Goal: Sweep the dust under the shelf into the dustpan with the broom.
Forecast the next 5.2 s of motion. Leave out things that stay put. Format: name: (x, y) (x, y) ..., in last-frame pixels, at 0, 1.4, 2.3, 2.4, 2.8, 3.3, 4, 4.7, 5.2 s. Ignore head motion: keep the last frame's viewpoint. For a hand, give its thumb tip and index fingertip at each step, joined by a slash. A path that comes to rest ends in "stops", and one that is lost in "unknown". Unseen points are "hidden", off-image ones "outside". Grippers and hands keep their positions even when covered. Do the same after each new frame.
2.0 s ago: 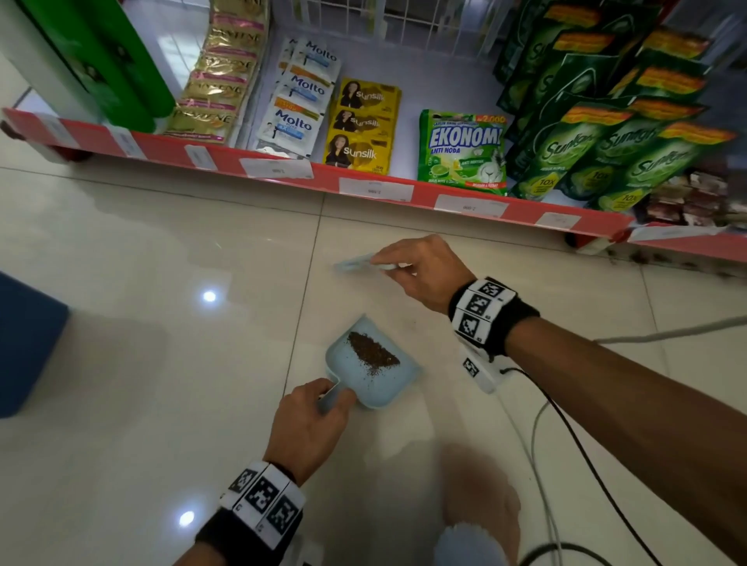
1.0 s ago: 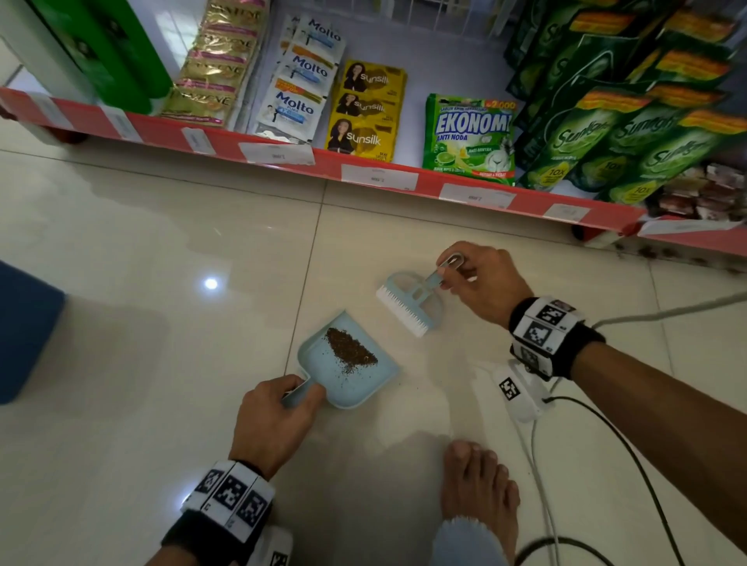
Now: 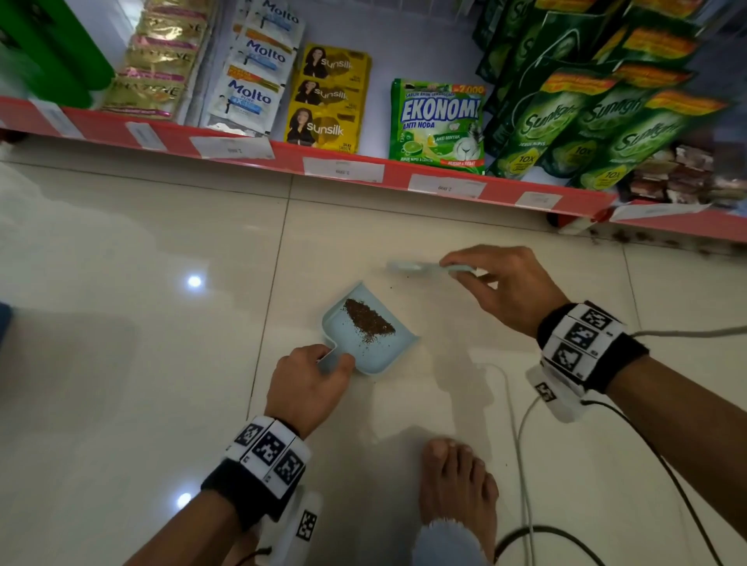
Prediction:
small light blue dustpan: (368, 330) (371, 328) (368, 329) (366, 330) (374, 323) (487, 274) (630, 268) (692, 283) (672, 281)
small light blue hand broom: (423, 270) (396, 285) (396, 290) (399, 284) (394, 289) (564, 252) outside outside outside
left hand: (349, 354)/(328, 380) (354, 346)/(331, 364) (352, 349)/(329, 366) (352, 347)/(330, 365) (360, 343)/(339, 369) (456, 298)/(436, 318) (604, 285)/(572, 297) (668, 294)/(643, 308) (646, 296)/(635, 303)
right hand: (456, 271)/(443, 261) (409, 271)/(405, 278) (412, 274)/(409, 281) (417, 261)/(410, 268) (410, 274)/(404, 279) (608, 242)/(592, 239) outside outside outside

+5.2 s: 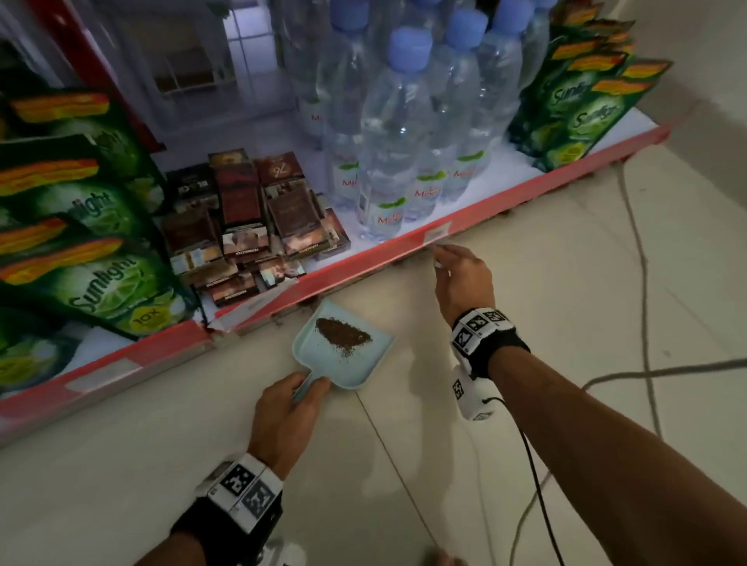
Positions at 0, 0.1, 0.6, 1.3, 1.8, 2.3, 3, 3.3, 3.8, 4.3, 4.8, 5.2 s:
small light blue dustpan: (341, 347) (336, 348) (306, 369) (296, 392) (286, 397) (293, 407) (301, 412) (286, 414) (290, 412) (289, 407) (298, 403) (301, 398)
small light blue hand broom: (437, 259) (431, 259) (379, 282) (332, 309) (340, 303) (321, 308) (286, 320) (331, 317) (297, 325) (293, 316) (374, 304) (372, 281)
left hand: (325, 377)/(305, 404) (323, 381)/(305, 410) (291, 407)/(275, 439) (282, 433)/(273, 465) (269, 440)/(265, 466) (273, 449)/(270, 473) (282, 455)/(279, 478) (269, 458)/(265, 482) (272, 454)/(266, 480) (272, 450)/(260, 483) (281, 444)/(268, 478) (283, 442)/(275, 468)
right hand: (442, 269)/(431, 254) (434, 267)/(426, 261) (398, 288)/(381, 269) (366, 329)/(345, 312) (366, 317)/(353, 305) (330, 312)/(308, 305) (334, 314)/(301, 305) (387, 312)/(352, 310) (349, 315)/(317, 315) (342, 307)/(315, 298) (425, 306)/(394, 295) (370, 289)/(358, 279)

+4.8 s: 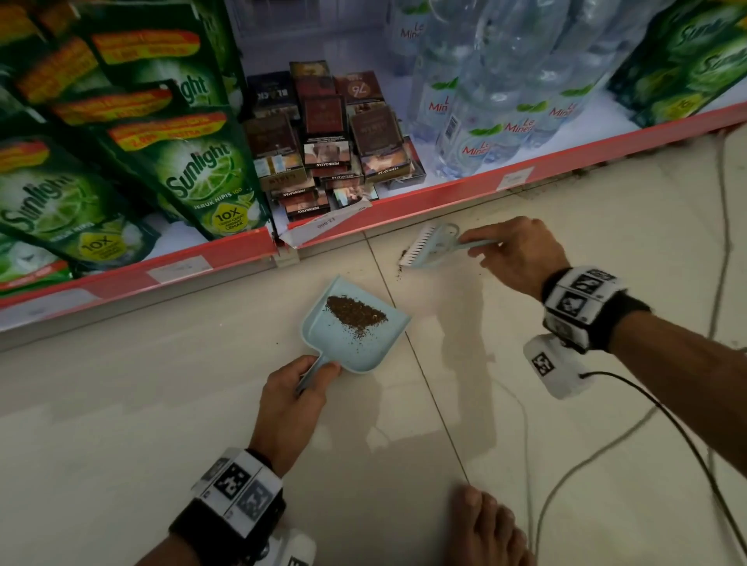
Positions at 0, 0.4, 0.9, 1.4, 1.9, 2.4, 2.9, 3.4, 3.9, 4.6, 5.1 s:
small light blue dustpan: (354, 327) (355, 324) (367, 323) (384, 322) (385, 324) (384, 343) (375, 344) (380, 350) (378, 337) (376, 336) (368, 337)
small light blue hand broom: (435, 245) (435, 222) (476, 211) (498, 241) (477, 237) (386, 259) (375, 249) (399, 255) (450, 238) (465, 233) (372, 237)
left hand: (334, 363)/(321, 390) (336, 361)/(325, 385) (348, 356)/(340, 378) (364, 355)/(355, 377) (365, 358)/(355, 380) (364, 375)/(355, 399) (356, 377)/(345, 401) (360, 381)/(351, 404) (358, 373)/(344, 401) (356, 371)/(344, 395) (350, 372)/(338, 395)
right hand: (489, 253)/(457, 239) (433, 229)/(420, 218) (505, 222)/(481, 204) (532, 253)/(517, 240) (504, 246)/(497, 242) (429, 259)/(398, 254) (393, 242)/(395, 243) (421, 236)/(426, 257) (479, 215)/(480, 229) (497, 215)/(496, 233) (408, 221)/(403, 232)

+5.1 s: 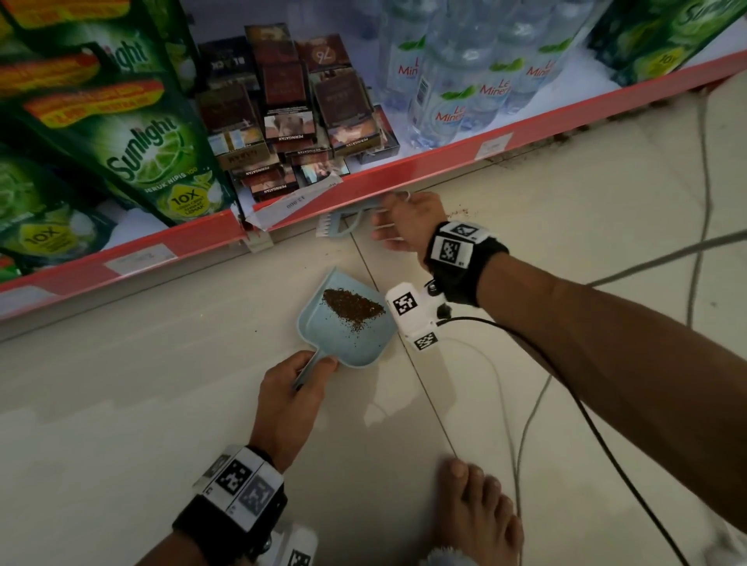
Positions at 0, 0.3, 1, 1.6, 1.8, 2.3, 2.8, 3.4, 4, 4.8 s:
small light blue dustpan: (349, 320) (355, 312) (352, 307) (362, 308) (358, 304) (382, 296) (395, 273) (412, 253) (445, 258) (470, 246)
small light blue hand broom: (348, 216) (435, 202) (443, 202) (445, 224) (479, 206) (481, 229) (409, 198) (501, 192) (518, 212) (531, 176)
left hand: (332, 356)/(321, 380) (337, 349)/(325, 375) (335, 344)/(322, 373) (341, 345)/(329, 368) (336, 338)/(323, 362) (358, 324)/(346, 348) (377, 302)/(365, 326) (393, 285)/(379, 306) (421, 284)/(409, 302) (448, 272)/(440, 293)
right hand: (384, 197)/(380, 209) (471, 183)/(467, 212) (478, 181)/(474, 205) (479, 197)/(479, 211) (515, 180)/(514, 195) (516, 206)/(518, 221) (442, 183)/(441, 195) (540, 172)/(535, 194) (553, 189)/(555, 209) (561, 178)/(543, 178)

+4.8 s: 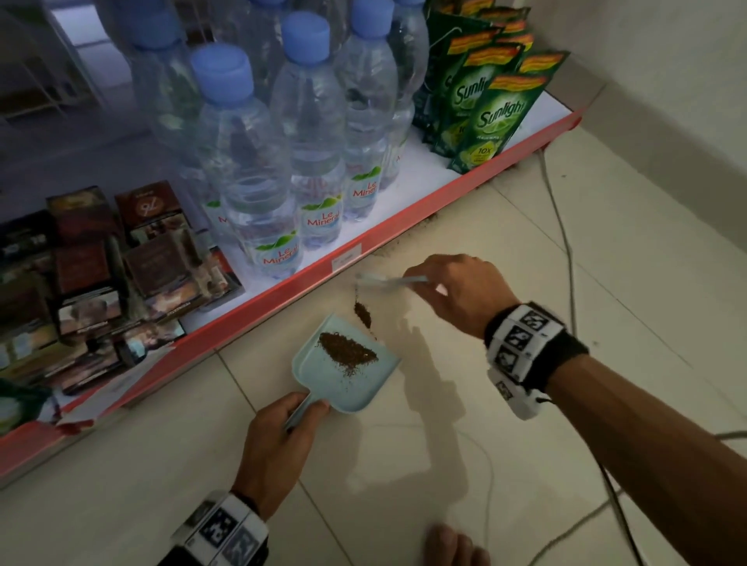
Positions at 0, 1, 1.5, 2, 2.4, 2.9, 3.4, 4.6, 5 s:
small light blue dustpan: (344, 364) (476, 252) (484, 229) (481, 236) (484, 235) (484, 233) (478, 243) (463, 250) (469, 260)
small light blue hand broom: (388, 281) (547, 153) (524, 176) (525, 176) (529, 161) (531, 162) (536, 167) (510, 171) (505, 185)
left hand: (325, 400)/(320, 425) (461, 269)/(448, 288) (472, 245)/(457, 265) (468, 252)/(456, 269) (472, 252)/(456, 270) (469, 252)/(454, 271) (465, 261)/(452, 280) (448, 269)/(435, 289) (451, 282)/(440, 300)
right hand: (413, 281)/(401, 278) (558, 155)/(555, 159) (540, 171)/(530, 172) (538, 172)/(530, 176) (533, 167)/(527, 170) (532, 170)/(529, 175) (549, 164)/(550, 173) (509, 175)/(503, 180) (510, 182)/(498, 182)

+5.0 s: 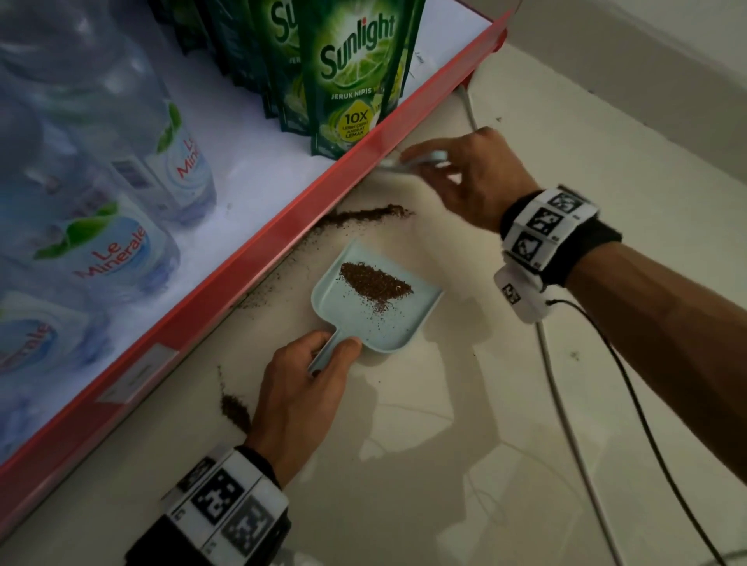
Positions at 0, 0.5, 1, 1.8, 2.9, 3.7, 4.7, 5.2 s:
small light blue dustpan: (375, 298) (370, 314) (359, 332) (318, 376) (282, 410) (242, 477) (198, 504) (198, 503)
small light blue hand broom: (409, 163) (377, 205) (377, 240) (339, 241) (290, 268) (223, 346) (315, 315) (259, 398)
left hand: (354, 339)/(340, 375) (348, 357)/(335, 386) (337, 379)/(320, 419) (294, 439)/(281, 466) (261, 470)/(245, 517) (212, 556)/outside outside outside
right hand: (414, 158)/(400, 158) (396, 189)/(382, 193) (397, 227)/(394, 246) (355, 234)/(337, 232) (288, 270)/(273, 269) (240, 343)/(205, 339) (338, 325)/(322, 312) (282, 404)/(276, 402)

